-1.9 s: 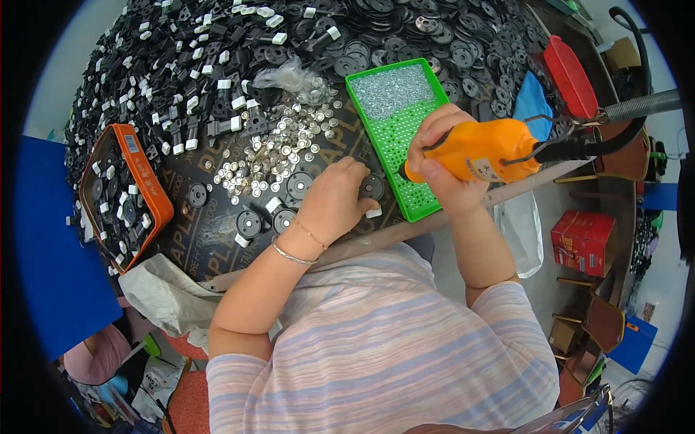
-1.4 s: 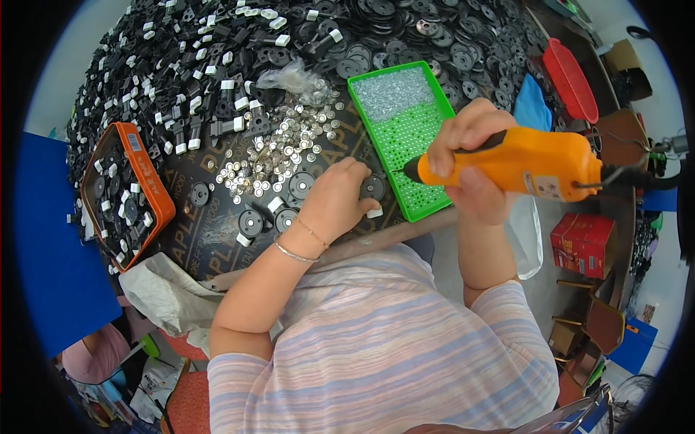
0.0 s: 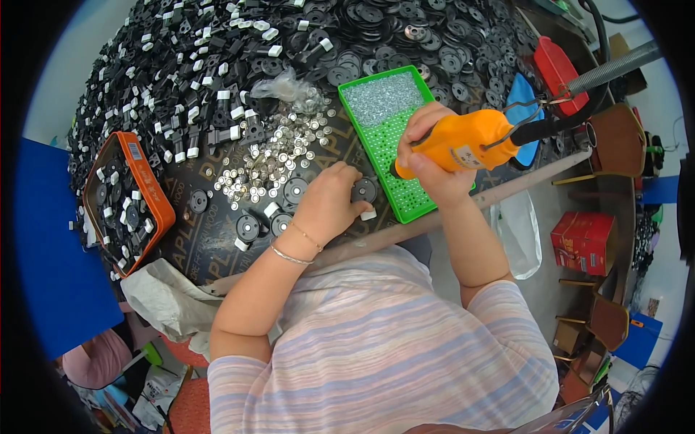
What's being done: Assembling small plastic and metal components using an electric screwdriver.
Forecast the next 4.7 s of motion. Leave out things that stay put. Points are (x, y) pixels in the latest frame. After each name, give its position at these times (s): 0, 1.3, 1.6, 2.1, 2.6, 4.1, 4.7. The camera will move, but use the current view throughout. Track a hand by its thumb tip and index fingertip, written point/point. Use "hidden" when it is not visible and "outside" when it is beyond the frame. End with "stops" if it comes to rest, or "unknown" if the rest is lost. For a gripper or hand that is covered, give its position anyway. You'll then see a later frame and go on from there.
orange electric screwdriver: (458, 144) (444, 186) (435, 179) (480, 155) (472, 157) (400, 141) (461, 134)
black disc assembly with white tab: (295, 190) (295, 190) (295, 190) (295, 190) hidden (336, 190) (336, 189)
right hand: (406, 155)/(415, 131) (372, 213)/(378, 180) (369, 213)/(372, 186) (430, 169)/(436, 142) (421, 170)/(429, 148) (340, 174)/(345, 141) (409, 146)/(419, 122)

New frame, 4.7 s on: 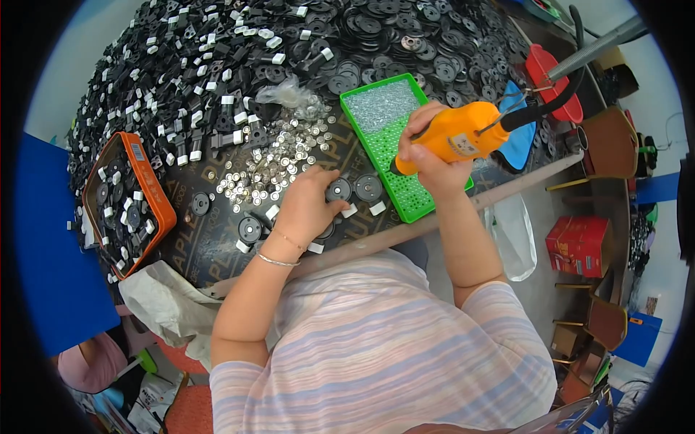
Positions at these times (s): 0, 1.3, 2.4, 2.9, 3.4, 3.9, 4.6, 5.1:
orange electric screwdriver: (456, 137) (450, 140) (378, 149) (457, 122) (451, 127) (475, 143) (395, 164) (451, 150)
right hand: (408, 148)/(417, 126) (403, 149)/(416, 127) (320, 185)/(324, 162) (408, 131)/(418, 108) (403, 135)/(414, 115) (416, 157)/(420, 128) (338, 199)/(343, 174) (383, 179)/(391, 142)

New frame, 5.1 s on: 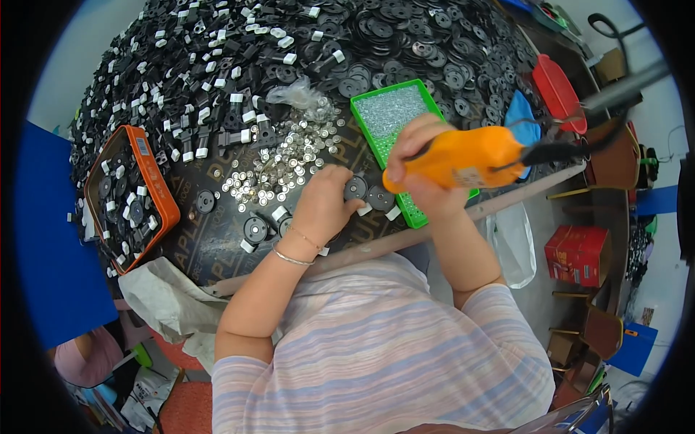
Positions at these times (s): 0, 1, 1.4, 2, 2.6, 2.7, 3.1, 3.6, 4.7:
orange electric screwdriver: (462, 159) (471, 131) (471, 132) (430, 185) (478, 181) (497, 166) (483, 142) (478, 143) (407, 180)
black disc assembly with white tab: (354, 189) (343, 179) stops
black disc assembly with white tab: (331, 231) (331, 231) (328, 228) (349, 213) stops
left hand: (359, 205)/(350, 178) (331, 225)/(320, 185) (329, 249)/(327, 215) (356, 229)/(347, 202) stops
right hand: (394, 185)/(403, 149) (426, 132)/(437, 116) (431, 134)/(440, 116) (363, 207)/(370, 179) (423, 213)/(416, 170) (450, 188)/(444, 147) (442, 146)/(448, 127) (438, 147)/(446, 130) (342, 211)/(348, 191)

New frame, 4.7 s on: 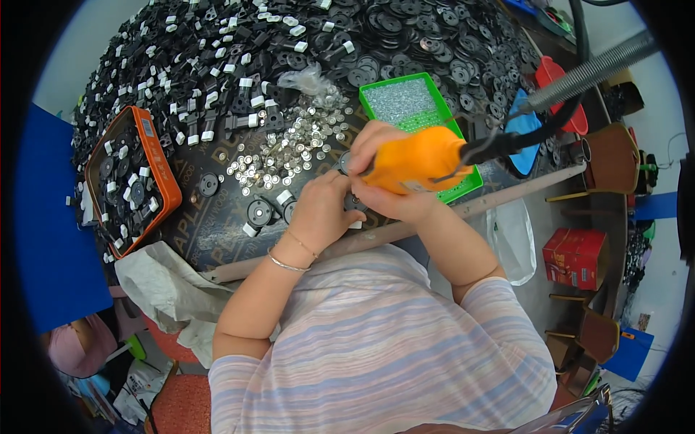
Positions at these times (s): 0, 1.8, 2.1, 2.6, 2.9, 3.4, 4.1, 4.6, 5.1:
orange electric screwdriver: (418, 162) (489, 176) (442, 183) (426, 194) (516, 147) (496, 132) (493, 133) (463, 182) (420, 189)
black disc assembly with white tab: (354, 201) (357, 200) (357, 201) (355, 201) (360, 195) (363, 186) stops
black disc assembly with white tab: (292, 213) (292, 213) (292, 213) (292, 213) (292, 213) (292, 213) (292, 213) (331, 209) (340, 208)
left hand: (358, 218)/(352, 193) (359, 217)/(351, 191) (359, 217)/(353, 193) (362, 212)/(353, 193) (366, 211)/(353, 190) (372, 203)/(353, 184) (305, 240)/(293, 191) (337, 227)/(329, 196) (349, 223)/(337, 196)
right hand: (352, 191)/(360, 170) (434, 194)/(437, 161) (371, 216)/(375, 189) (363, 228)/(365, 201) (471, 148)/(481, 121) (458, 131)/(466, 115) (456, 130)/(471, 116) (401, 212)/(401, 171) (356, 222)/(358, 192)

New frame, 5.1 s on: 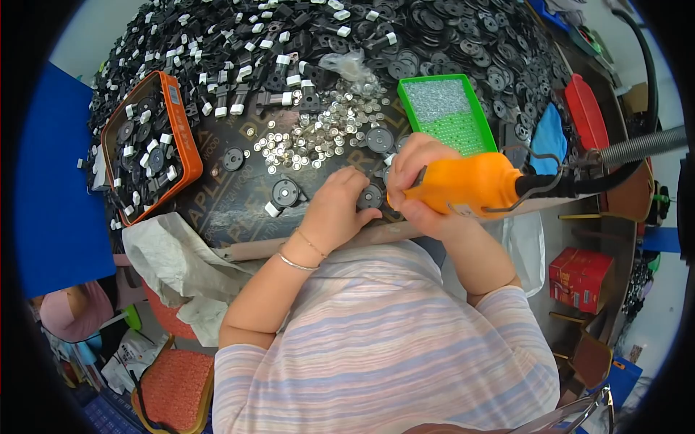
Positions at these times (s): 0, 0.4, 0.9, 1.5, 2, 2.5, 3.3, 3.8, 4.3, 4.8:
orange electric screwdriver: (462, 186) (525, 193) (534, 153) (542, 158) (457, 181) (445, 185) (524, 142) (542, 162) (431, 157) (471, 177)
right hand: (394, 211)/(400, 181) (479, 222)/(473, 173) (492, 146)/(507, 133) (507, 153)/(516, 134) (385, 211)/(393, 183) (377, 227)/(381, 197) (488, 138)/(495, 123) (507, 167)/(506, 137) (367, 184)/(373, 162) (418, 214)/(414, 177)

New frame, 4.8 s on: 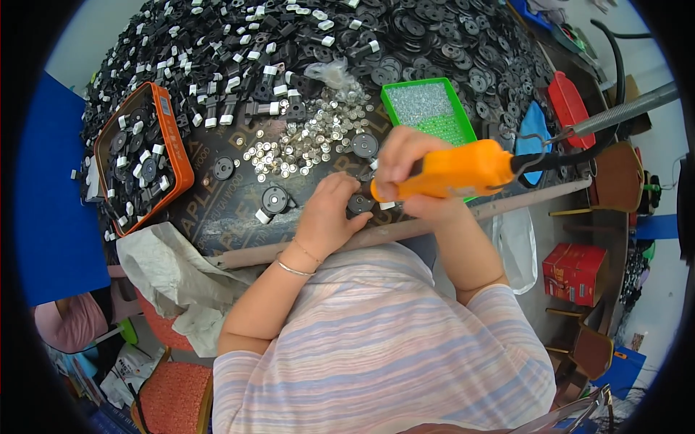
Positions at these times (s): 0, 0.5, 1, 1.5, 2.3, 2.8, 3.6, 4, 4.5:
orange electric screwdriver: (451, 174) (518, 141) (511, 142) (519, 147) (456, 170) (426, 162) (509, 165) (513, 142) (507, 146)
black disc assembly with white tab: (359, 204) (358, 180) (361, 175) stops
black disc assembly with white tab: (275, 200) (275, 200) (275, 200) (275, 200) (331, 204) (343, 202) stops
left hand: (363, 216)/(358, 188) (365, 197)/(353, 170) (341, 208)/(320, 166) (290, 233)/(255, 199) (346, 230)/(326, 174) (354, 233)/(348, 201) stops
right hand: (401, 213)/(395, 177) (471, 146)/(484, 125) (471, 136)/(485, 123) (493, 142)/(500, 126) (402, 191)/(402, 155) (358, 187)/(364, 157) (454, 188)/(461, 146) (476, 139)/(488, 127) (473, 143)/(481, 130)

